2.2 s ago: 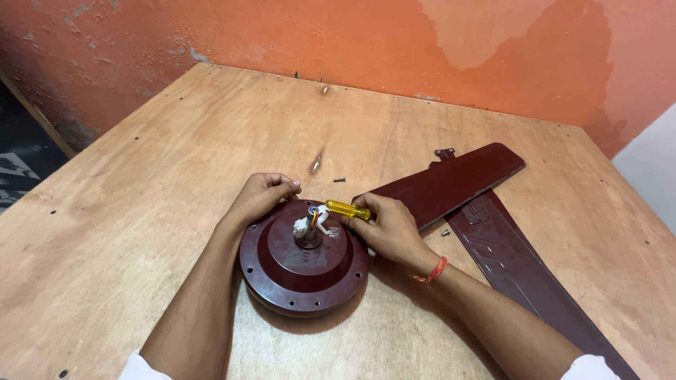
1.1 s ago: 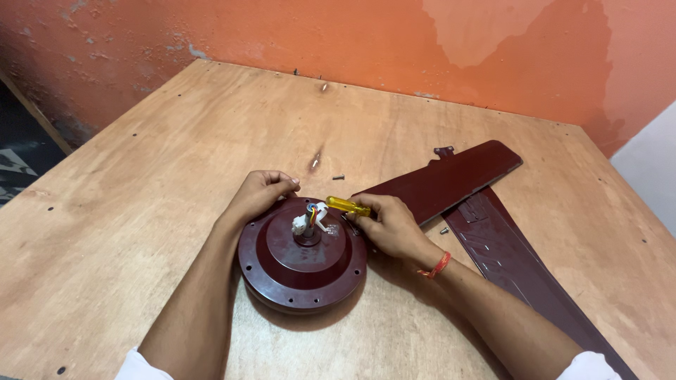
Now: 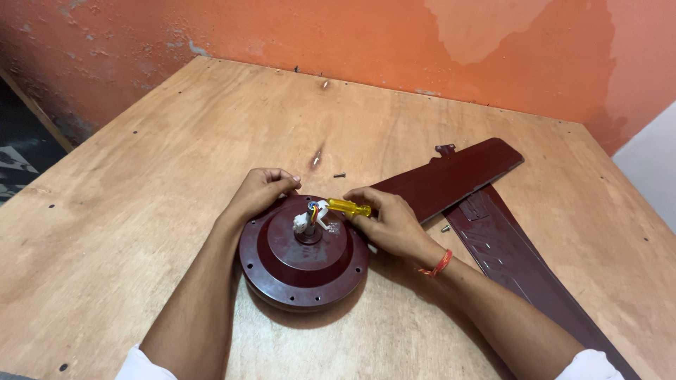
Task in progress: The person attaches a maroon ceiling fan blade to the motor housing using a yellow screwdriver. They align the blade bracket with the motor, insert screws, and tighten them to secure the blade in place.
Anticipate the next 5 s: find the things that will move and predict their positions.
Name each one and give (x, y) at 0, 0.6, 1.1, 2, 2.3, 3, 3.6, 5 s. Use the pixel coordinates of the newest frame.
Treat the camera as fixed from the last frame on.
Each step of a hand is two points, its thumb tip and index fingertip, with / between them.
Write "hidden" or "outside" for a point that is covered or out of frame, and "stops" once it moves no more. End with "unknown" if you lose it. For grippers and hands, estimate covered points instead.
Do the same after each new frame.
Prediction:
right hand: (352, 215)/(346, 197) (350, 216)/(356, 211) (349, 213)/(353, 205) (346, 213)/(350, 202) stops

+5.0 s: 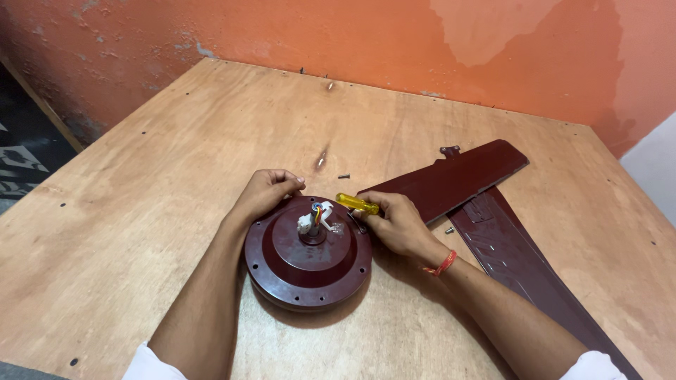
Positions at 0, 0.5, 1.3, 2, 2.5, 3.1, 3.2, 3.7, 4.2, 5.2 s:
yellow screwdriver: (367, 207) (367, 208) (367, 211) (376, 208) (377, 209) (392, 204) (395, 202) (412, 193) (438, 187) (451, 333)
maroon fan motor housing: (307, 254) (307, 254) (307, 254) (307, 253) (307, 256) (311, 256) (316, 257) (343, 264) (363, 268) (401, 274)
maroon fan blade: (445, 183) (445, 183) (445, 183) (455, 175) (452, 178) (457, 176) (458, 176) (459, 176) (467, 175) (466, 171)
left hand: (301, 182)/(300, 189) (302, 183)/(301, 189) (302, 182)/(301, 190) (301, 182)/(301, 189) (300, 182)/(300, 190) (303, 187)/(301, 193) (306, 188)/(303, 195) (329, 189)/(319, 198) (348, 192)/(337, 199) (381, 210)/(376, 215)
right hand: (358, 213)/(353, 203) (360, 213)/(356, 201) (358, 215)/(355, 202) (372, 212)/(364, 200) (379, 214)/(369, 200) (384, 201)/(379, 197) (385, 200)/(381, 197) (397, 180)/(396, 198) (429, 173)/(417, 194) (410, 368)/(440, 311)

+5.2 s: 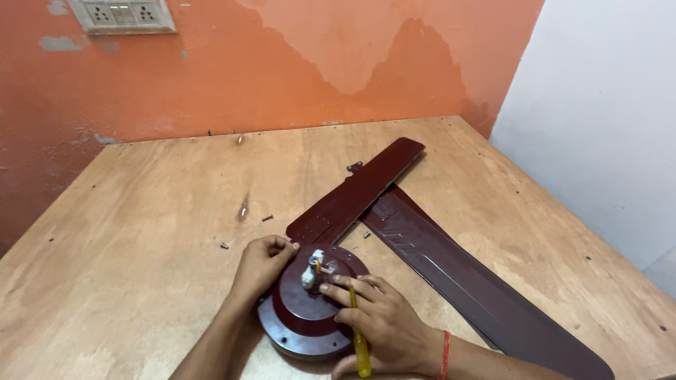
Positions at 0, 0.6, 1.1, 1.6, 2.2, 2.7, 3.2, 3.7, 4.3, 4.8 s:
yellow screwdriver: (358, 336) (357, 333) (356, 330) (361, 330) (352, 329) (356, 324) (358, 321) (359, 319) (374, 306) (428, 268)
maroon fan motor housing: (314, 300) (325, 293) (322, 289) (328, 291) (321, 290) (320, 289) (319, 289) (321, 288) stops
maroon fan blade: (357, 193) (363, 190) (351, 190) (323, 176) (175, 191) (146, 224) (151, 236) (141, 240) (138, 264) (143, 264)
left hand: (296, 246)/(295, 252) (329, 216)/(302, 188) (338, 218)/(316, 210) (309, 187)/(297, 181) (177, 215)/(174, 212) (157, 233)/(146, 230) (181, 245)/(162, 241) (190, 251)/(168, 249) (184, 270)/(159, 269) (185, 269)/(160, 266)
right hand: (333, 379)/(344, 320) (337, 341)/(354, 315) (337, 337)/(351, 312) (336, 340)/(351, 313) (333, 342)/(342, 312) (340, 339)/(345, 312) (345, 336)/(347, 310) (344, 337)/(349, 308) (348, 340)/(357, 287) (409, 248)/(391, 259)

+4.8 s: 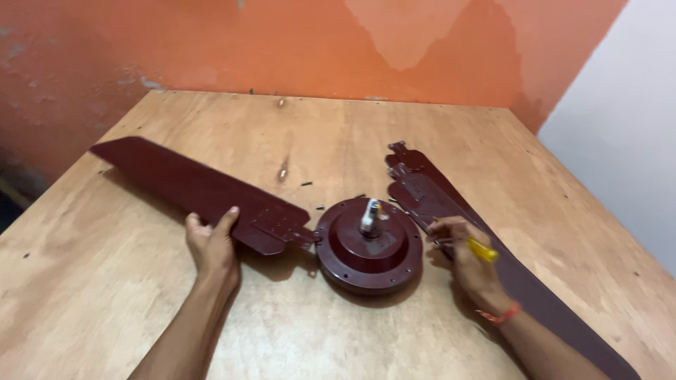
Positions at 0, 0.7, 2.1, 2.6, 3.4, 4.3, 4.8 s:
yellow screwdriver: (474, 246) (424, 203) (369, 193) (320, 208) (318, 212) (315, 218) (310, 217)
maroon fan blade: (202, 193) (199, 190) (188, 181) (159, 173) (149, 190) stops
left hand: (235, 208)/(211, 201) (228, 206)/(211, 200) (230, 207)/(208, 199) (235, 206)/(203, 201) (230, 218)/(198, 219) stops
right hand: (459, 222)/(434, 233) (415, 209)/(410, 196) (356, 205)/(352, 197) (330, 213)/(316, 211) (328, 218)/(325, 216) (327, 221)/(319, 217) (320, 223)/(321, 219)

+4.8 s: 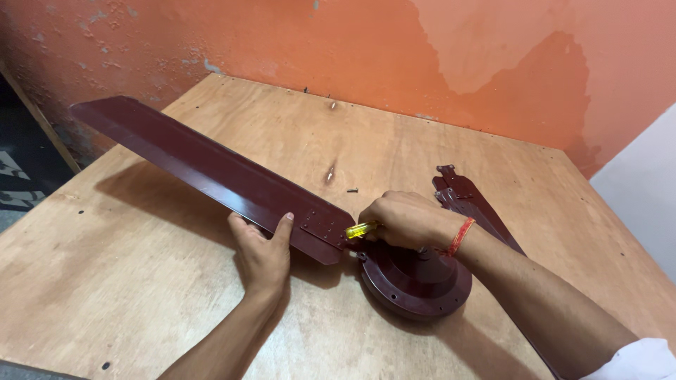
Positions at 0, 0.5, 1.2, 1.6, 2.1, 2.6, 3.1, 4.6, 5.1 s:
right hand: (375, 236)/(376, 232) (377, 238)/(376, 235) (365, 247)/(368, 232) (368, 244)/(376, 234) (360, 244)/(380, 235) (369, 242)/(373, 232) (361, 242)/(377, 235) stops

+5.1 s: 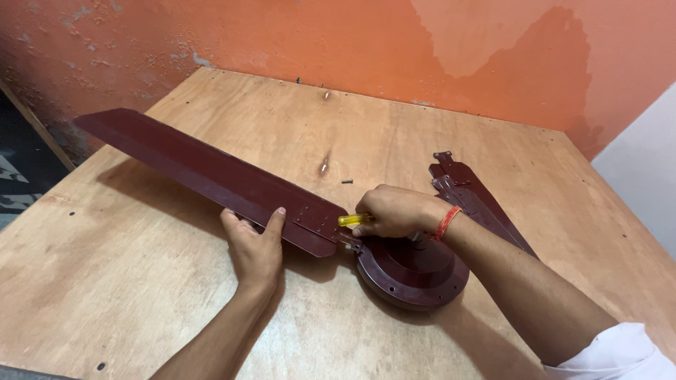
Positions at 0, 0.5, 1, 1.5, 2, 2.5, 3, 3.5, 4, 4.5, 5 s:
yellow screwdriver: (361, 218) (360, 220) (361, 219) (362, 219) (362, 218) (363, 219) (363, 220) (360, 196) (365, 192) stops
right hand: (354, 235)/(372, 226) (358, 236)/(366, 223) (363, 239)/(365, 227) (362, 240)/(367, 226) (361, 237)/(367, 223) (366, 238)/(367, 226) (361, 236)/(367, 225) (350, 205)/(362, 205) (359, 184)/(366, 191) (360, 191)/(369, 198) (358, 187)/(352, 168)

